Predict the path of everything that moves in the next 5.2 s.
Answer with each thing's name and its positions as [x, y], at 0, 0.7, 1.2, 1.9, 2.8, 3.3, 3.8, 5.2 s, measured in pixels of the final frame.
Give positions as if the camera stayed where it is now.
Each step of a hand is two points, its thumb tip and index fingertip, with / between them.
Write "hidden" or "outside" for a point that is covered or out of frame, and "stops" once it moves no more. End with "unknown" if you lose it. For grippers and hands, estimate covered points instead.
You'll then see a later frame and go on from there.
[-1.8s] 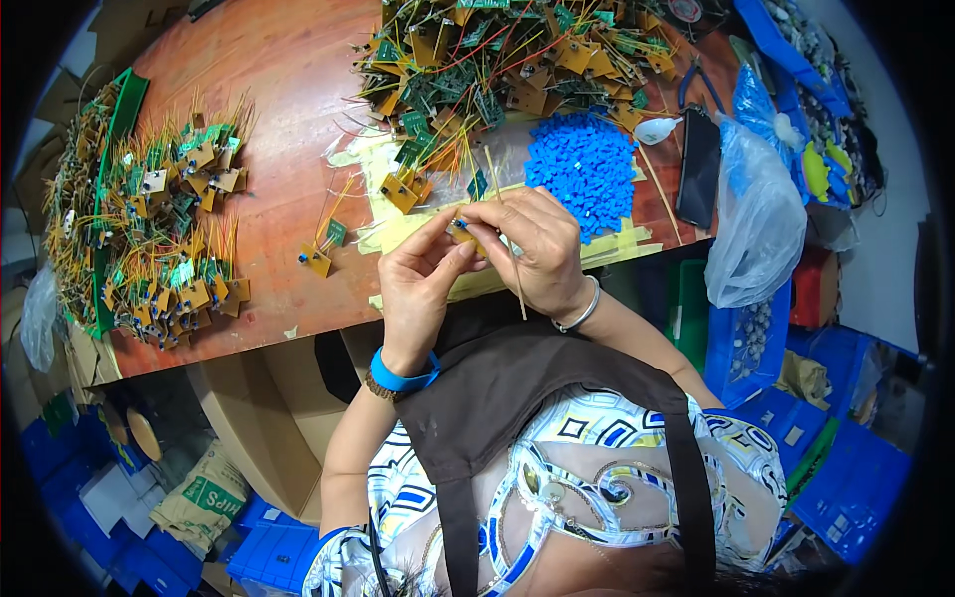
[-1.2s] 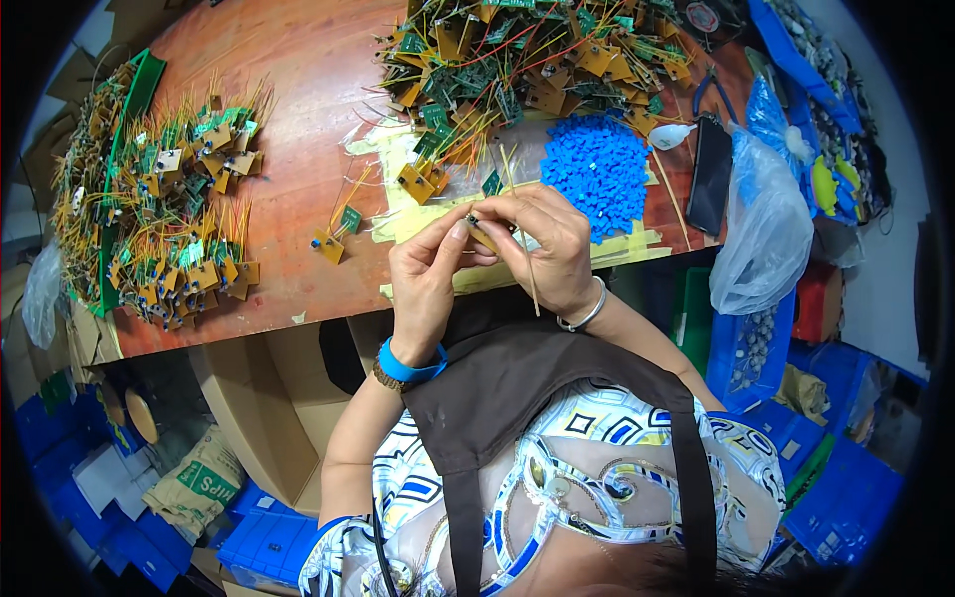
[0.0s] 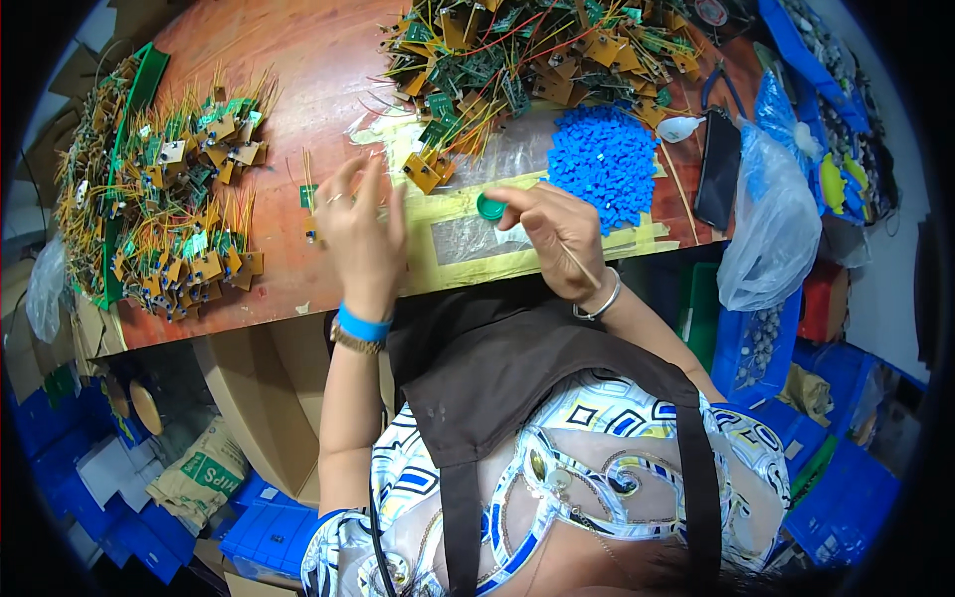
thin wooden stick: [567, 251] [557, 238] [542, 233] [588, 166] [529, 250] [522, 226] [523, 225] [550, 231]
brown wired circuit board: [436, 167] [431, 209] [469, 203] [457, 203] [473, 202] [480, 216] [485, 222] [319, 228]
brown wired circuit board: [421, 175] [421, 175] [421, 175] [421, 175] [421, 175] [421, 175] [421, 175] [400, 205]
small blue button cap: hidden hidden hidden hidden hidden [479, 210] [477, 210] [308, 233]
left hand: [398, 188]/[385, 160] [415, 204]/[415, 181] [464, 219]/[451, 181] [455, 220]/[440, 182] [475, 222]/[462, 183] [482, 229]/[471, 190] [484, 230]/[481, 194] [387, 195]/[379, 176]
right hand: [523, 206]/[504, 194] [562, 217]/[515, 225] [545, 211]/[497, 222] [580, 169]/[568, 167] [499, 225]/[494, 210] [495, 215]/[491, 202] [494, 214]/[493, 202] [529, 205]/[515, 214]

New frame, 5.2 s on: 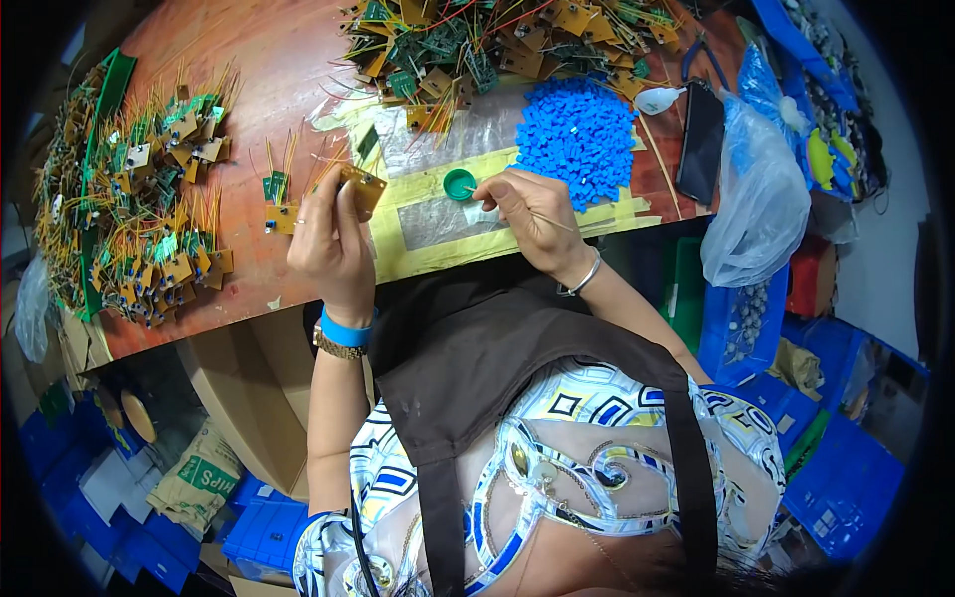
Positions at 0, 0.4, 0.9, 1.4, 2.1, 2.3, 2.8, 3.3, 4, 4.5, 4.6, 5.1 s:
thin wooden stick: [522, 210] [509, 220] [500, 227] [558, 170] [513, 226] [496, 212] [495, 211] [491, 214] [508, 214] [565, 238] [559, 228] [525, 211]
brown wired circuit board: [360, 191] [431, 193] [435, 195] [424, 195] [446, 193] [449, 204] [449, 208] [447, 213] [286, 224] stops
brown wired circuit board: [427, 118] [427, 118] [427, 118] [427, 118] [427, 118] [427, 118] [427, 118] [427, 118] [427, 118] [400, 126] [366, 146] [388, 200]
left hand: [350, 181]/[341, 162] [418, 204]/[411, 173] [426, 212]/[418, 176] [418, 213]/[408, 175] [443, 211]/[436, 174] [449, 213]/[443, 178] [447, 217]/[442, 180] [429, 208]/[440, 185] [275, 229]/[266, 214] [403, 126]/[386, 121] [373, 139]/[363, 131] [370, 201]/[365, 178]
right hand: [499, 184]/[485, 194] [504, 197]/[460, 205] [465, 222]/[454, 213] [524, 162]/[516, 147] [469, 195]/[471, 182] [460, 194]/[457, 182] [462, 198]/[460, 182] [453, 202]/[449, 184] [466, 186]/[458, 165] [513, 194]/[483, 174] [514, 193]/[486, 186] [499, 189]/[482, 196]

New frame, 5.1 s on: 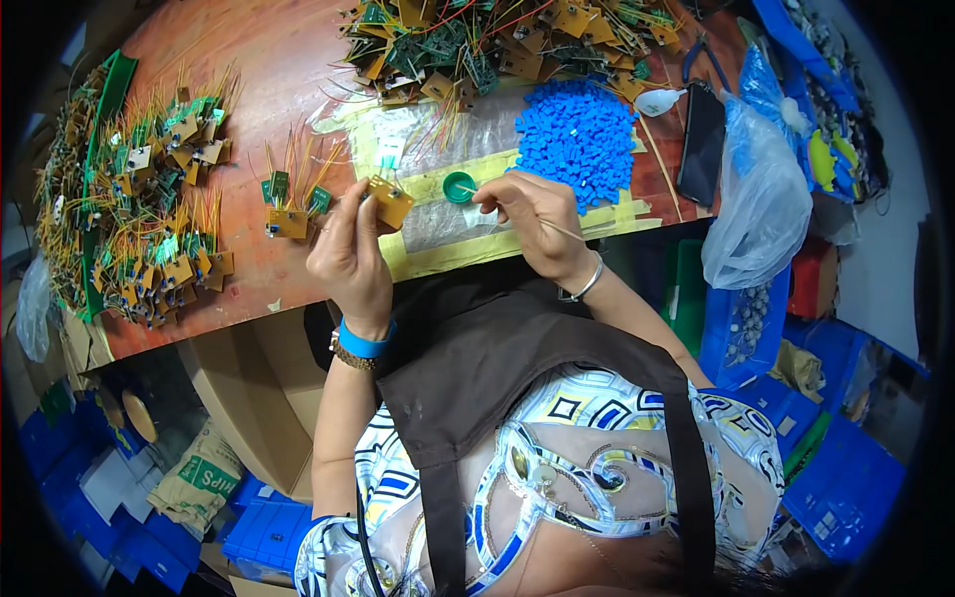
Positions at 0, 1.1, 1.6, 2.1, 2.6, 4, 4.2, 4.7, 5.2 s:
thin wooden stick: [525, 213] [575, 136] [533, 162] [531, 170] [482, 227] [498, 207] [505, 201] [538, 190] [544, 196]
brown wired circuit board: [388, 201] [429, 196] [436, 197] [443, 196] [448, 206] [327, 208] [285, 219] [267, 227] [267, 227]
left hand: [371, 203]/[366, 179] [421, 214]/[410, 177] [427, 214]/[415, 176] [437, 213]/[425, 176] [450, 219]/[443, 187] [321, 207]/[318, 190] [275, 220]/[272, 206] [420, 100]/[411, 91] [476, 92]/[489, 67]
right hand: [499, 191]/[483, 198] [556, 147]/[544, 139] [520, 161]/[517, 146] [504, 168]/[503, 156] [464, 211]/[451, 188] [465, 200]/[458, 181] [474, 192]/[468, 175] [510, 171]/[506, 155] [516, 176]/[512, 162]

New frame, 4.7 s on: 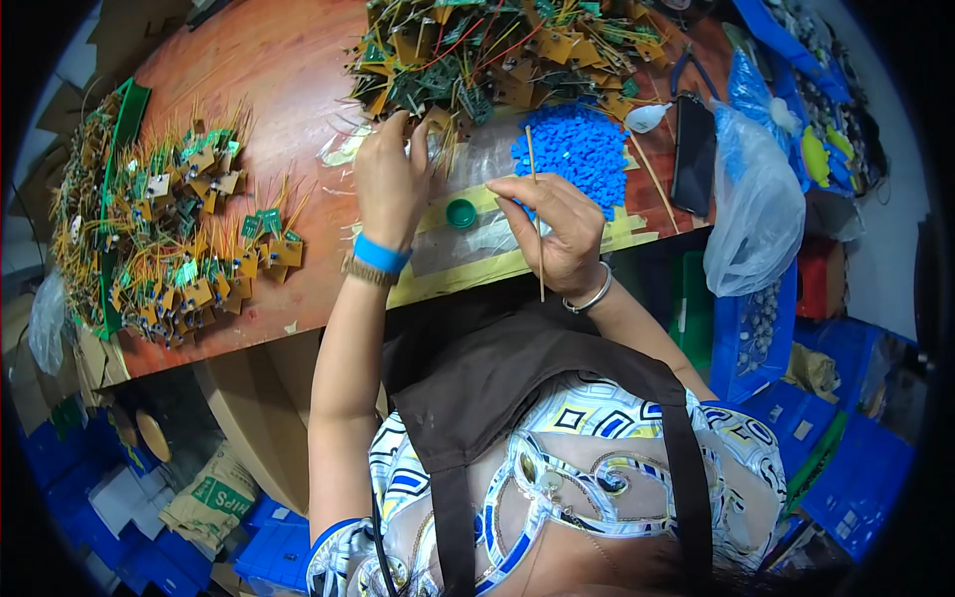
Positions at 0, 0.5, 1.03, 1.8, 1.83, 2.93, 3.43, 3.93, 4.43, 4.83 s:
thin wooden stick: [536, 213] [541, 219] [552, 262] [514, 225] [516, 224] [493, 239] [567, 159] [521, 198] [452, 212] [459, 219]
brown wired circuit board: hidden hidden [390, 162] [379, 183] [385, 192] [438, 213] [400, 212] [411, 214] [420, 228] [421, 233]
left hand: [425, 133]/[417, 124] [476, 124]/[487, 99] [374, 204]/[374, 190] [372, 179]/[366, 166] [374, 180]/[370, 169] [434, 229]/[421, 195] [402, 229]/[381, 194] [410, 230]/[394, 195] [421, 234]/[408, 204] [423, 236]/[414, 205]
right hand: [510, 197]/[504, 182] [515, 201]/[510, 188] [507, 218]/[489, 198] [502, 211]/[470, 198] [508, 207]/[475, 199] [474, 224]/[458, 228] [570, 179]/[543, 181] [507, 203]/[504, 189] [431, 227]/[425, 213] [430, 222]/[426, 205]

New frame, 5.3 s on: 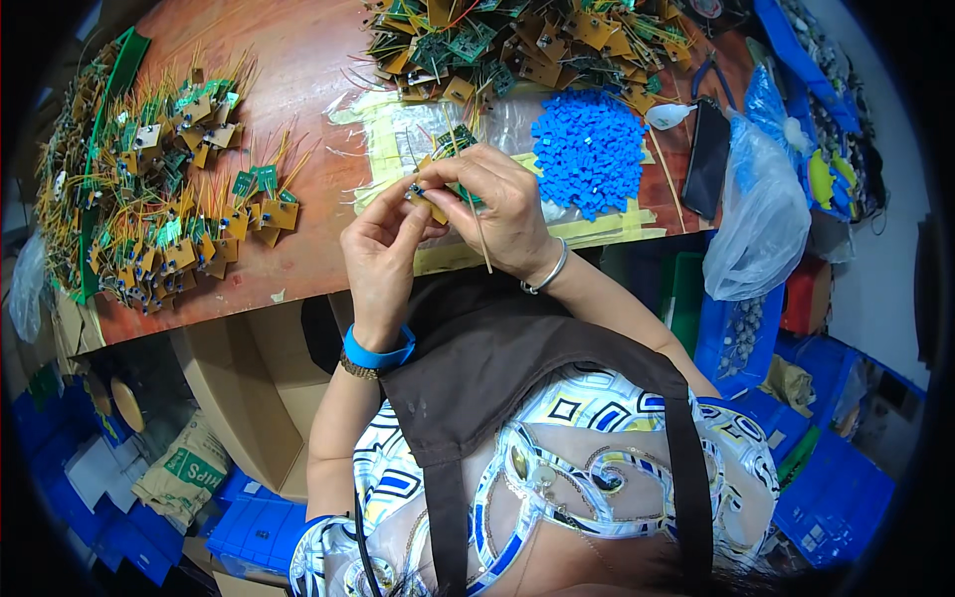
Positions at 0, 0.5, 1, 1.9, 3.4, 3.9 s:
thin wooden stick: [472, 191] [507, 142] [543, 142] [539, 218] [551, 188] [536, 191]
brown wired circuit board: [430, 206] [425, 204] [247, 209] [244, 218] stops
brown wired circuit board: [425, 164] [425, 164] [427, 132] [392, 184] [441, 182] [439, 181]
left hand: [429, 205]/[426, 172] [404, 196]/[411, 177] [228, 208]/[229, 195] [381, 180]/[376, 158] [433, 200]/[423, 164] [432, 197]/[420, 162]
right hand: [436, 192]/[436, 175] [471, 147]/[483, 117] [498, 133]/[504, 114] [538, 193]/[501, 204] [532, 201]/[534, 176] [519, 180]/[517, 166]

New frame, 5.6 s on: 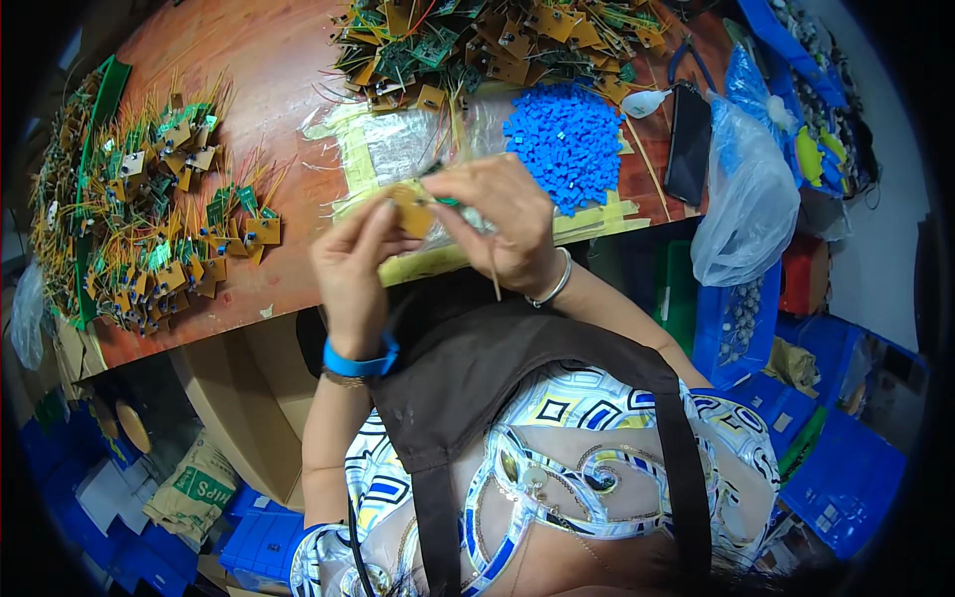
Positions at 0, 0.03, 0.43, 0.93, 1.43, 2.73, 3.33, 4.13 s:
thin wooden stick: [488, 231] [494, 223] [509, 136] [546, 145] [537, 159] [518, 214] [485, 202] [482, 221]
brown wired circuit board: [410, 210] [388, 207] [233, 236] stops
brown wired circuit board: hidden hidden hidden hidden [368, 113] [328, 159] [416, 187] [420, 185]
left hand: [384, 207]/[393, 188] [357, 204]/[365, 185] [212, 228]/[199, 218] [459, 109]/[449, 88] [391, 153]/[376, 124] [322, 161]/[313, 136] [405, 196]/[396, 169] [412, 200]/[400, 169]
right hand: [448, 197]/[445, 184] [454, 188]/[452, 174] [482, 128]/[482, 110] [518, 129]/[522, 114] [508, 148]/[510, 132] [502, 190]/[483, 196] [491, 186]/[449, 198] [456, 212]/[447, 209]

